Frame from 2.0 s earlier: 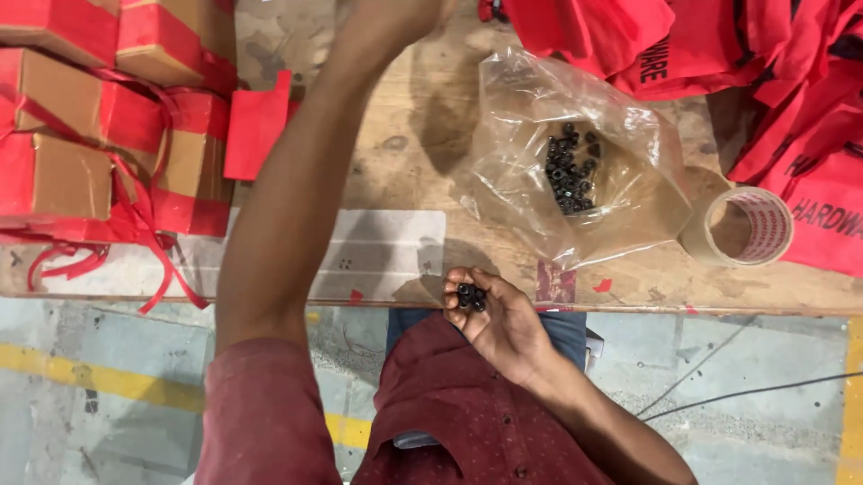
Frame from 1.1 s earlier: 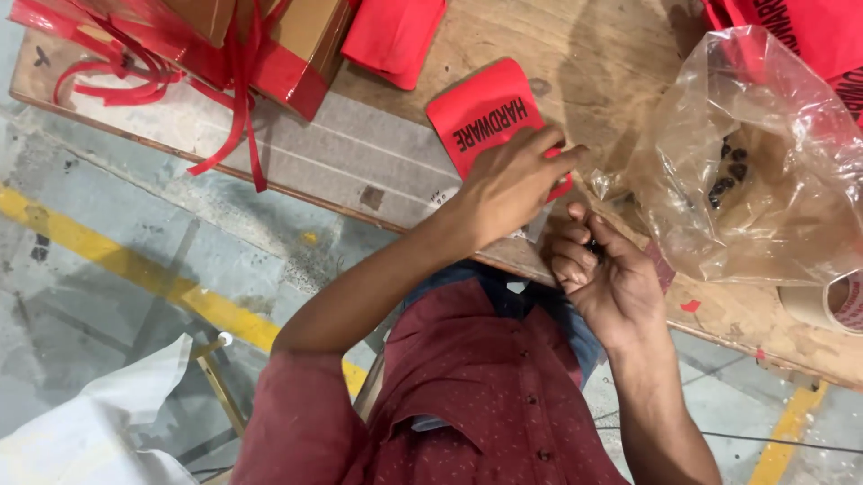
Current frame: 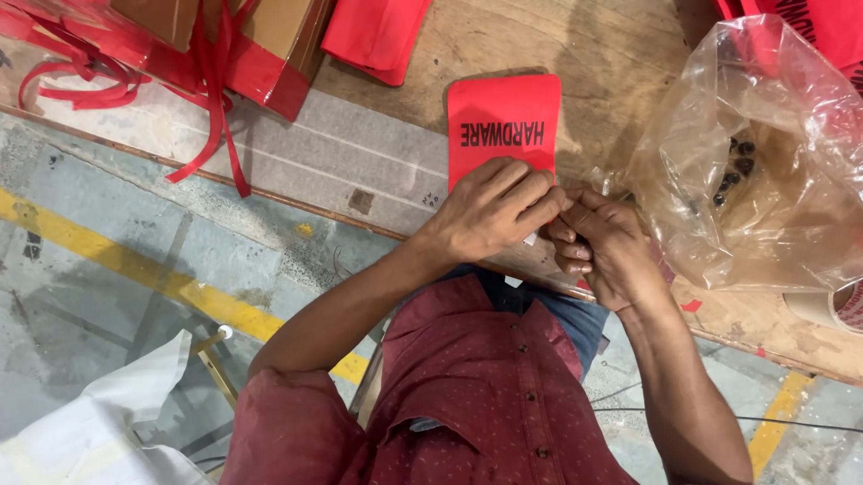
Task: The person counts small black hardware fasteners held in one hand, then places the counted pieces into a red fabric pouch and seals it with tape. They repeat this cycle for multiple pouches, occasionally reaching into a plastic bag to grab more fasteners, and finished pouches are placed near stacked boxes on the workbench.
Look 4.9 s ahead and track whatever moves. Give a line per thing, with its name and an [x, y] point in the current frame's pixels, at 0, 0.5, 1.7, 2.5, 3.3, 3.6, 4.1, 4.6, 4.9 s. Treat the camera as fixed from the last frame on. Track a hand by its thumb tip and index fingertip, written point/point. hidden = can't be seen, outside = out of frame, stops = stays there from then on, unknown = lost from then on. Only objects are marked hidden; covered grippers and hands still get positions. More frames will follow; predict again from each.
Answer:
red HARDWARE zip pouch: [504, 145] [495, 146] [476, 164] [465, 165] [470, 183] [491, 180] [456, 160] [465, 147] [472, 144]
handful of small black fasteners: hidden hidden hidden hidden hidden hidden [591, 216] [556, 207] [557, 209]
left hand: [543, 207]/[556, 195] [492, 214]/[500, 202] [517, 211]/[529, 196] [509, 188]/[529, 176] [515, 207]/[533, 199] [482, 171]/[495, 175] [500, 214]/[527, 176] [519, 198]/[539, 159] [532, 193]/[550, 157]
right hand: [568, 201]/[551, 204] [562, 202]/[561, 206] [548, 215]/[529, 202] [545, 230]/[534, 223] [539, 239]/[529, 223] [552, 250]/[540, 231] [619, 177]/[570, 188] [599, 171]/[550, 182] [604, 168]/[545, 182]

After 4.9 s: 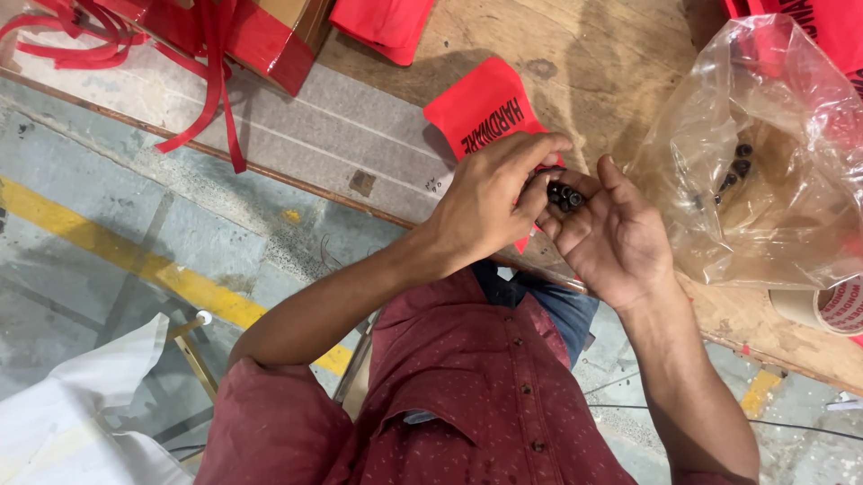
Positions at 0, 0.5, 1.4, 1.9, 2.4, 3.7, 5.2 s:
red HARDWARE zip pouch: [485, 124] [493, 138] [615, 99] outside outside hidden hidden
stack of red pouches: [383, 22] [383, 22] [383, 22] outside outside outside outside
clear plastic bag of fasteners: [752, 159] [752, 159] [752, 159] [752, 159] [752, 159] [752, 159] [761, 144]
left hand: [544, 179]/[566, 141] [549, 175]/[569, 132] [424, 44]/outside outside [393, 18]/outside outside [608, 190]/[628, 136]
right hand: [615, 158]/[553, 170] [684, 112]/[545, 142] [597, 142]/[593, 140] outside outside outside [719, 207]/[710, 174]

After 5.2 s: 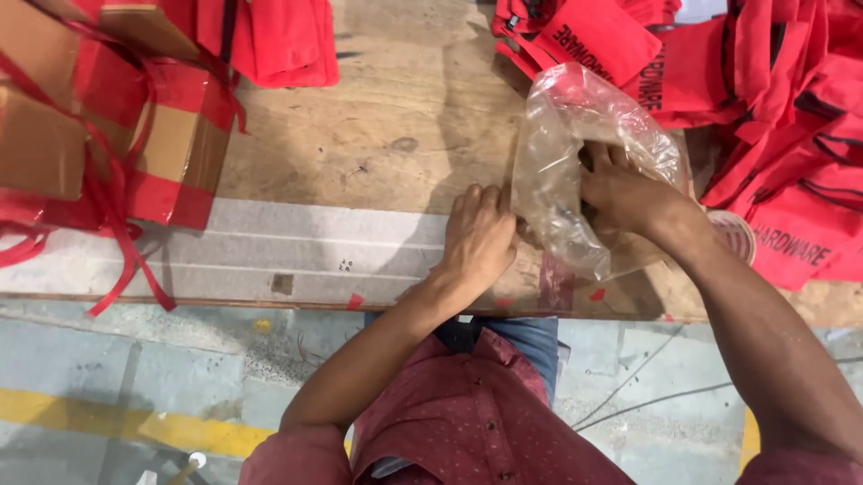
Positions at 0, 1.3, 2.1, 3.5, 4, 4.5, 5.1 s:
clear plastic bag of fasteners: [593, 168] [594, 201] [579, 198] stops
left hand: [505, 236]/[501, 190] [457, 249]/[470, 201] [488, 195]/[519, 184] [443, 198]/[495, 194] [446, 199]/[496, 190] [444, 199]/[491, 193] [439, 198]/[493, 186]
right hand: [599, 222]/[581, 198] [591, 217]/[583, 194] [538, 209]/[523, 202] [488, 205]/[482, 211] [481, 206]/[474, 205] [479, 204]/[477, 212] [500, 191]/[488, 191]

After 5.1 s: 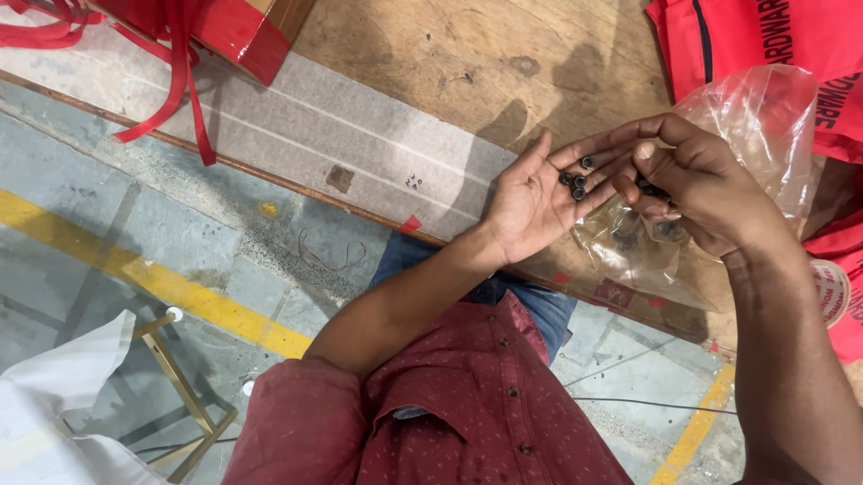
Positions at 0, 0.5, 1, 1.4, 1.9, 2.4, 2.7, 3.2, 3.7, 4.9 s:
left hand: [541, 128]/[612, 137] [542, 128]/[613, 139] [539, 128]/[609, 139] [538, 128]/[609, 140] [537, 128]/[602, 142] [539, 130]/[603, 143] [539, 127]/[606, 140] [540, 130]/[598, 145] [543, 132]/[599, 144] [541, 130]/[589, 153]
right hand: [636, 148]/[614, 142] [624, 155]/[604, 155] [654, 148]/[635, 119] [646, 137]/[623, 126] [635, 137]/[614, 127] [634, 135]/[611, 127] [649, 123]/[624, 120] [635, 132]/[612, 128] [631, 134]/[608, 129] [633, 159]/[606, 118]

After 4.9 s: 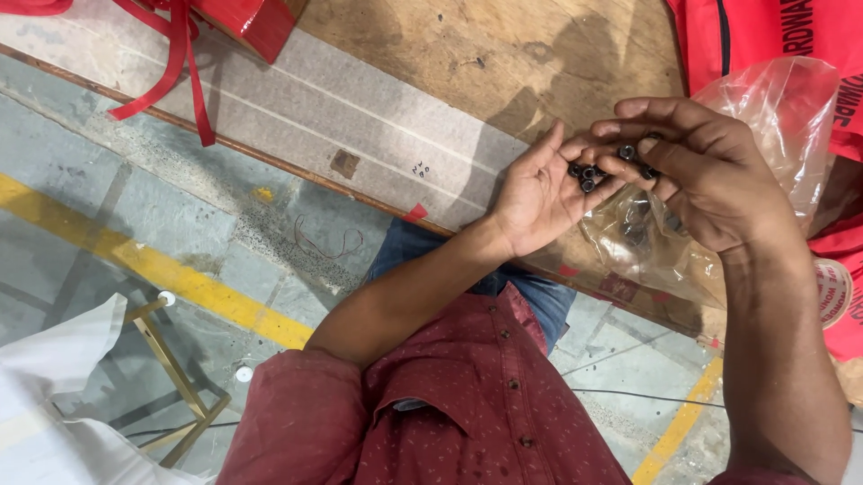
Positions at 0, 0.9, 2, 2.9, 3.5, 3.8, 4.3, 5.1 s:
handful of small black fasteners: [588, 174] [584, 164] [598, 188] [605, 190] [618, 184] [630, 187] [627, 185] [631, 198]
red HARDWARE zip pouch: [769, 31] [769, 31] [769, 31] [769, 31] [769, 31] [769, 31] [769, 31] outside
left hand: [552, 121]/[601, 146] [554, 117]/[620, 120] [558, 136]/[634, 134] [567, 134]/[646, 132] [574, 126]/[660, 114] [596, 138]/[682, 116] [758, 41]/[813, 1] outside
right hand: [649, 153]/[622, 109] [751, 212]/[718, 205] [608, 235]/[608, 191] [672, 228]/[676, 211] [738, 211]/[686, 167] [729, 193]/[664, 144] [665, 169]/[645, 135] [672, 179]/[645, 158]

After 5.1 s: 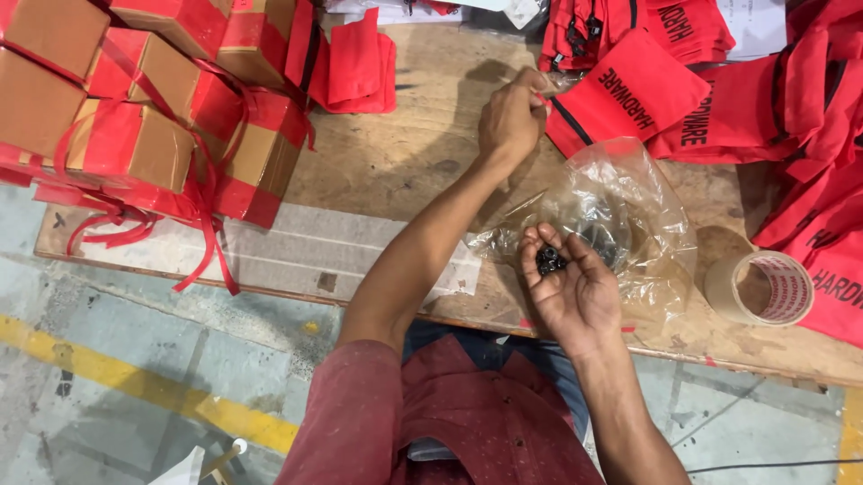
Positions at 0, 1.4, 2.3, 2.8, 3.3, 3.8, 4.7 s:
handful of small black fasteners: [549, 260] hidden hidden hidden hidden hidden [477, 209]
red HARDWARE zip pouch: [623, 94] [444, 242] [417, 235] [412, 225] [447, 238] [456, 238] [451, 192]
left hand: [542, 107]/[542, 84] [381, 184]/[377, 149] [376, 256]/[352, 223] [385, 267]/[351, 220] [398, 263]/[355, 212] [416, 247]/[413, 226] [448, 243]/[447, 205]
right hand: [572, 238]/[545, 230] [527, 232]/[514, 221] [383, 290]/[387, 265] [400, 265]/[406, 255] [464, 188]/[466, 180] [473, 192]/[476, 201] [482, 173]/[465, 179]

